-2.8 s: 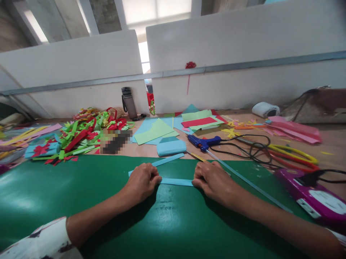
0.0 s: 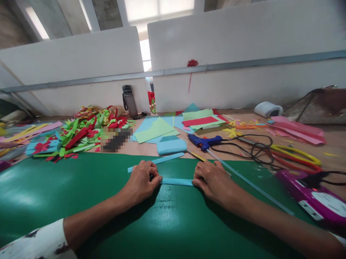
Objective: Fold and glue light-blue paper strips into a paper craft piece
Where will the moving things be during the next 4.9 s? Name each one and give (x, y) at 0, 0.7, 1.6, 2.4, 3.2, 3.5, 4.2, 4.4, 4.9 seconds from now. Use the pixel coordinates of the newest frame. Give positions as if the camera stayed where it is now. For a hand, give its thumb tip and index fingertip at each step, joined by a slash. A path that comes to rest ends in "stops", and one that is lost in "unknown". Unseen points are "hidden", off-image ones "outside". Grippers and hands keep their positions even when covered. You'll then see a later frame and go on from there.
folded light-blue paper strip: (178, 182) (180, 182) (179, 183) (187, 183) (180, 182) (180, 183) (177, 170) (176, 166) (174, 157)
left hand: (160, 177)/(156, 184) (160, 177)/(155, 183) (159, 177)/(157, 181) (162, 179)/(186, 176) (148, 190)/(160, 182) (140, 186)/(152, 183) (176, 180)/(178, 183) (172, 178)/(176, 183) (147, 163)/(150, 169)
right hand: (196, 178)/(199, 185) (197, 180)/(201, 185) (198, 179)/(200, 185) (198, 180)/(200, 184) (198, 178)/(200, 184) (199, 177)/(195, 180) (199, 176)/(193, 182) (201, 174)/(196, 182) (213, 158)/(209, 164)

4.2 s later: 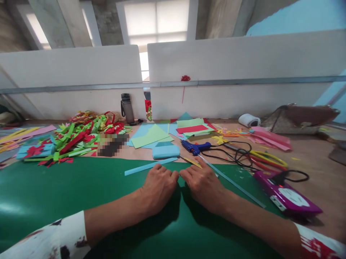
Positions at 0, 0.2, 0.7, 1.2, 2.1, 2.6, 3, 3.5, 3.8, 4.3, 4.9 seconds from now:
folded light-blue paper strip: (170, 172) (169, 168) (168, 160) (171, 164) (180, 173) (177, 172) (176, 163) (180, 172) (173, 161) (182, 170) (181, 174)
left hand: (169, 181)/(171, 184) (166, 179)/(170, 184) (143, 166)/(146, 171) (169, 182)/(174, 185) (174, 171)/(177, 157) (156, 176)/(161, 179) (152, 167)/(156, 170) (161, 173)/(166, 177) (142, 161)/(148, 165) (180, 167)/(184, 165) (164, 148)/(170, 156)
right hand: (190, 176)/(185, 181) (191, 174)/(187, 181) (201, 160)/(198, 166) (190, 176)/(184, 182) (195, 173)/(188, 179) (197, 171)/(191, 178) (193, 164)/(189, 162) (199, 173)/(192, 180) (205, 169)/(195, 173) (181, 170)/(183, 186) (182, 176)/(182, 189)

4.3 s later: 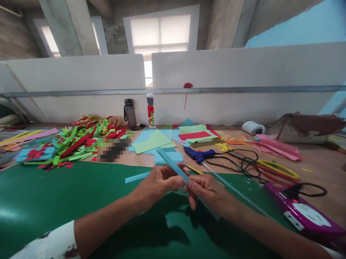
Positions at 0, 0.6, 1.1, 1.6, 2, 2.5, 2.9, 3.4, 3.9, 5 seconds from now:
folded light-blue paper strip: (187, 180) (186, 184) (183, 187) (161, 165) (187, 177) (189, 176) (191, 180) (182, 178) hidden (183, 181)
light-blue paper pouch: (169, 157) (169, 157) (169, 157) (169, 157) (169, 157) (173, 157) (173, 158) (156, 137) (180, 166) (164, 163)
left hand: (185, 177)/(189, 175) (168, 156)/(174, 164) (184, 175)/(183, 184) (161, 156)/(157, 162) (175, 172)/(173, 174) (170, 166)/(175, 150) (170, 165)/(176, 149) (150, 147)/(156, 127) (169, 178)/(175, 150) (160, 173)/(167, 152)
right hand: (186, 180)/(188, 198) (186, 187)/(187, 201) (184, 189)/(187, 203) (190, 185)/(193, 198) (193, 170)/(191, 174) (192, 183)/(184, 169) (193, 186)/(187, 172) (193, 186)/(186, 169) (181, 178)/(177, 166) (192, 186)/(193, 185)

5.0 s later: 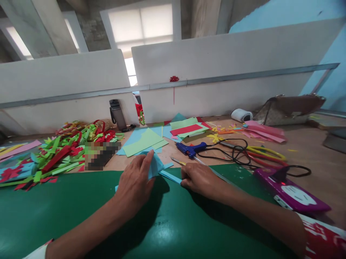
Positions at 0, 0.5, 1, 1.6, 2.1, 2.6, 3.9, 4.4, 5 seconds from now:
folded light-blue paper strip: (176, 179) (174, 183) (175, 172) (189, 152) (186, 146) (200, 139) (202, 145) (232, 138) (214, 137)
light-blue paper pouch: (151, 165) (149, 167) (148, 163) (156, 174) (171, 194) (171, 193) (167, 194) (168, 194) (171, 198)
left hand: (150, 175)/(154, 152) (151, 177)/(155, 153) (147, 170)/(157, 170) (159, 167)/(155, 181) (169, 172)/(177, 181) (175, 176)/(174, 183) (171, 179)/(168, 192) (172, 181)/(166, 170) (178, 179)/(175, 183)
right hand: (185, 183)/(186, 182) (186, 189)/(188, 186) (199, 170)/(196, 171) (206, 147)/(201, 135) (173, 163)/(169, 159) (178, 159)/(173, 156) (178, 161)/(177, 167) (187, 154)/(185, 161) (184, 158)/(184, 166)

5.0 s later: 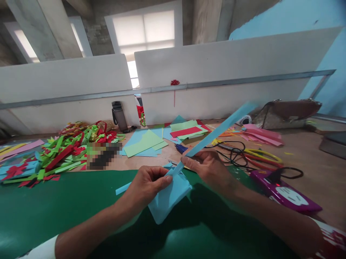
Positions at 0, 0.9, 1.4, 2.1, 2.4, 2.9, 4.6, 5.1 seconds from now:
folded light-blue paper strip: (211, 138) (169, 191) (169, 191) (169, 191) (169, 191) (165, 179) (146, 187) (153, 189)
light-blue paper pouch: (170, 195) (160, 172) (160, 172) (137, 159) (142, 169) (141, 174) stops
blue hot glue gun: (183, 150) (188, 151) (188, 153) (190, 134) (193, 136) (186, 147) (188, 157) (195, 152)
left hand: (176, 177)/(174, 181) (159, 162)/(158, 166) (157, 162)/(158, 169) (135, 145)/(136, 149) (149, 157)/(149, 156) (156, 153)/(151, 153) (157, 155)/(156, 159) (153, 150)/(150, 155)
right hand: (182, 157)/(182, 165) (197, 152)/(195, 150) (193, 156)/(194, 151) (198, 143)/(193, 130) (194, 146)/(192, 134) (190, 155)/(185, 141) (187, 168)/(183, 159) (185, 165)/(185, 158)

